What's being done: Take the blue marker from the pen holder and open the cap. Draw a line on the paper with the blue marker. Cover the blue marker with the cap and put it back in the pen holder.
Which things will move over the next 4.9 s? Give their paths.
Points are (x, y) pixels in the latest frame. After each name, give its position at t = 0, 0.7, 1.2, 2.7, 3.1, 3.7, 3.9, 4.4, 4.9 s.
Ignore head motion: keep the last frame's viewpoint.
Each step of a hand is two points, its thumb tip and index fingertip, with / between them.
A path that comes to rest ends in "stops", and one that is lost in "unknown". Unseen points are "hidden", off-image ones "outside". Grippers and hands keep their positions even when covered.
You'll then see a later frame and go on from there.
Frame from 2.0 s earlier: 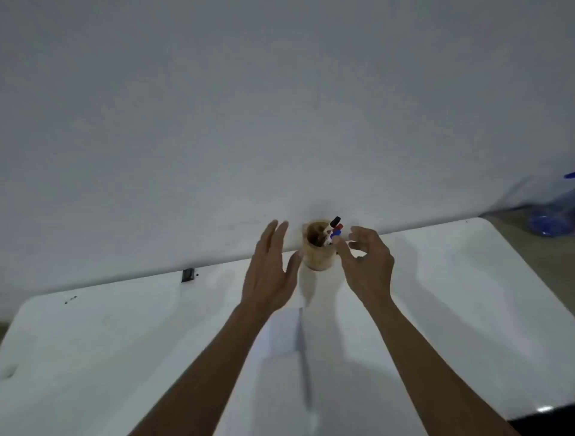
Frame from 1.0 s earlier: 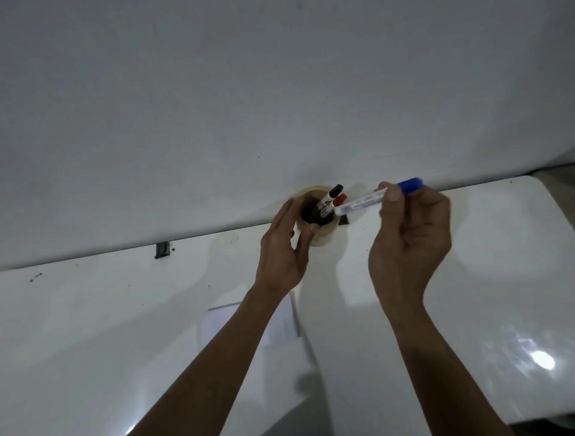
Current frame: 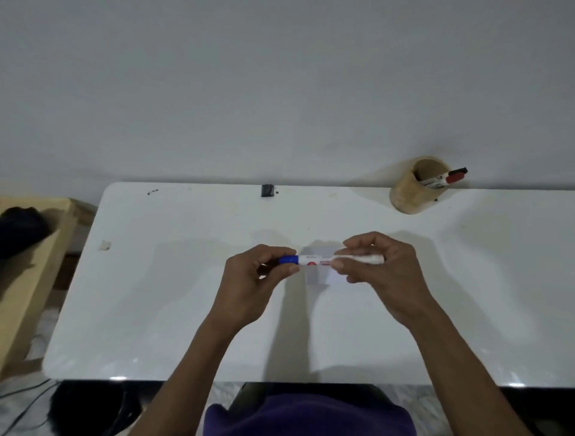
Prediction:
blue marker: (334, 260) (355, 244) (361, 248) (342, 251) (343, 252) (350, 233) (349, 229) (342, 238) (312, 260)
blue marker cap: (288, 260) (271, 257) (265, 243) (267, 244) (267, 244) (267, 244) (267, 244) (275, 237) (264, 254)
left hand: (292, 267)/(295, 256) (275, 259)/(272, 256) (272, 245)/(263, 246) (303, 276)/(291, 257) (303, 277)/(291, 258) (298, 270)/(284, 261) (272, 249)/(258, 241) (267, 231)/(275, 237) (255, 248)/(270, 253)
right hand: (335, 266)/(344, 248) (342, 243)/(339, 243) (337, 249)/(349, 246) (322, 251)/(327, 251) (321, 253)/(327, 254) (329, 237)/(341, 231) (330, 236)/(337, 226) (328, 235)/(332, 236) (295, 256)/(298, 255)

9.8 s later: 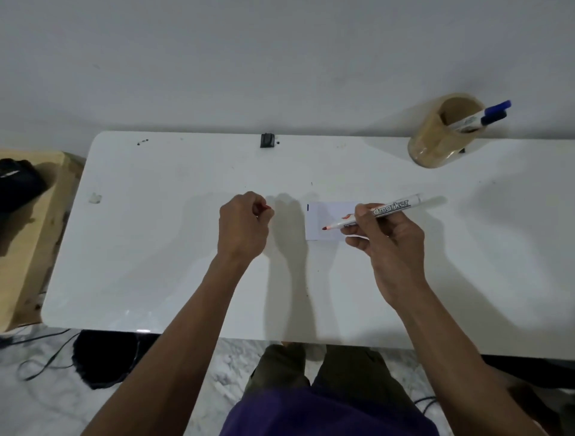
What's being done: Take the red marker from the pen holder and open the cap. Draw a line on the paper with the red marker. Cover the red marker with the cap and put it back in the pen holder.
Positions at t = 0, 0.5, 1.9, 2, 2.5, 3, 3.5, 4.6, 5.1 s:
red marker: (373, 213) (373, 212) (353, 206) (353, 207) (354, 201) (369, 184) (355, 173) (336, 218) (444, 188)
red marker cap: (268, 208) hidden (266, 205) (266, 205) (266, 205) (266, 205) (271, 195) (283, 218) (421, 169)
left hand: (267, 210)/(265, 209) (267, 202)/(251, 186) (307, 230)/(296, 215) (307, 230)/(296, 215) (307, 231)/(296, 216) (272, 208)/(259, 199) (265, 190)/(273, 194) (273, 211)/(288, 216) (428, 148)/(432, 159)
right hand: (361, 207)/(359, 212) (345, 209)/(359, 208) (328, 205)/(336, 207) (328, 206)/(336, 208) (329, 202)/(340, 199) (344, 193)/(353, 180) (352, 168)/(349, 169) (335, 217)/(362, 195) (432, 183)/(438, 156)

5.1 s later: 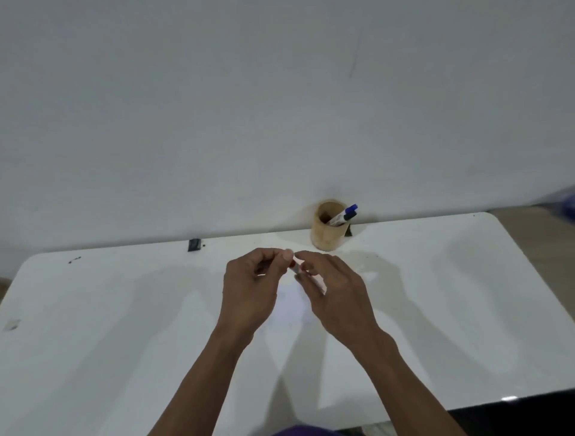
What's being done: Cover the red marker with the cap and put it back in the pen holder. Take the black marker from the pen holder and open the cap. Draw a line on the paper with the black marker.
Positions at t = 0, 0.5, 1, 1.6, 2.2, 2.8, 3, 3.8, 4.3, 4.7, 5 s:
red marker: (310, 275) (360, 191) (340, 208) (338, 216) stops
red marker cap: (291, 263) (382, 177) (355, 196) (351, 207) stops
black marker: (339, 222) (339, 222) (339, 222) (339, 220) (364, 252) (237, 333) (232, 338) (270, 281) (275, 287) (271, 288) (273, 291)
black marker cap: (350, 215) (350, 215) (350, 215) (353, 215) (295, 258) (206, 325) (181, 344) (184, 302) (190, 292) stops
left hand: (285, 251)/(291, 257) (340, 231)/(316, 207) (346, 223)/(335, 195) (343, 224)/(329, 200) (297, 232)/(290, 222) (197, 316)/(202, 320) (175, 339)/(181, 338) (189, 301)/(184, 304) (197, 293)/(183, 284) (231, 317)/(216, 302) (231, 319)/(213, 303)
right hand: (301, 272)/(300, 253) (371, 183)/(386, 165) (355, 194)/(355, 192) (347, 212)/(354, 217) (344, 205)/(351, 209) (223, 360)/(232, 336) (227, 350)/(241, 337) (255, 277)/(254, 283) (252, 288)/(262, 286) (249, 291)/(256, 290) (251, 292)/(258, 292)

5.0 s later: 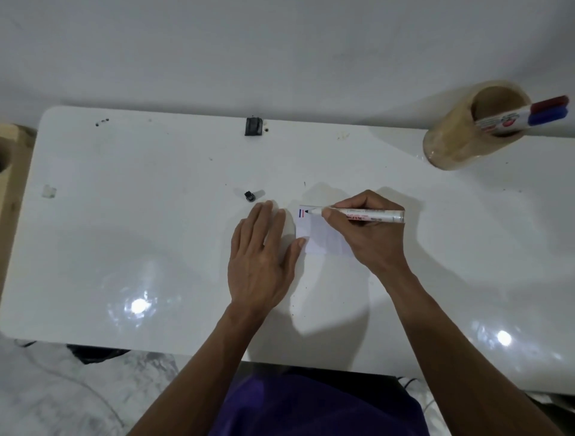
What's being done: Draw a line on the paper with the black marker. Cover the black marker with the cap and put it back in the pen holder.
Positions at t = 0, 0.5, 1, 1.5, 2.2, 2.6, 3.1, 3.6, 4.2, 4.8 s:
black marker: (357, 215) (353, 217) (356, 219) (378, 192) (349, 215) (314, 269) (324, 309) (397, 244) outside (544, 96)
black marker cap: (250, 196) (250, 196) (250, 196) (250, 196) (258, 199) (244, 253) (257, 281) (343, 215) outside outside
left hand: (297, 237)/(275, 212) (295, 239)/(272, 213) (298, 238)/(275, 212) (285, 232)/(269, 214) (249, 193)/(263, 201) (235, 242)/(261, 244) (255, 270)/(276, 269) (335, 203)/(347, 206) (509, 121)/(469, 88) (498, 131)/(469, 92)
right hand: (329, 211)/(339, 213) (326, 213)/(336, 215) (327, 217)/(338, 220) (348, 190)/(366, 185) (350, 201)/(344, 207) (317, 251)/(311, 256) (326, 292)/(316, 287) (415, 248)/(466, 212) outside (569, 77)/outside

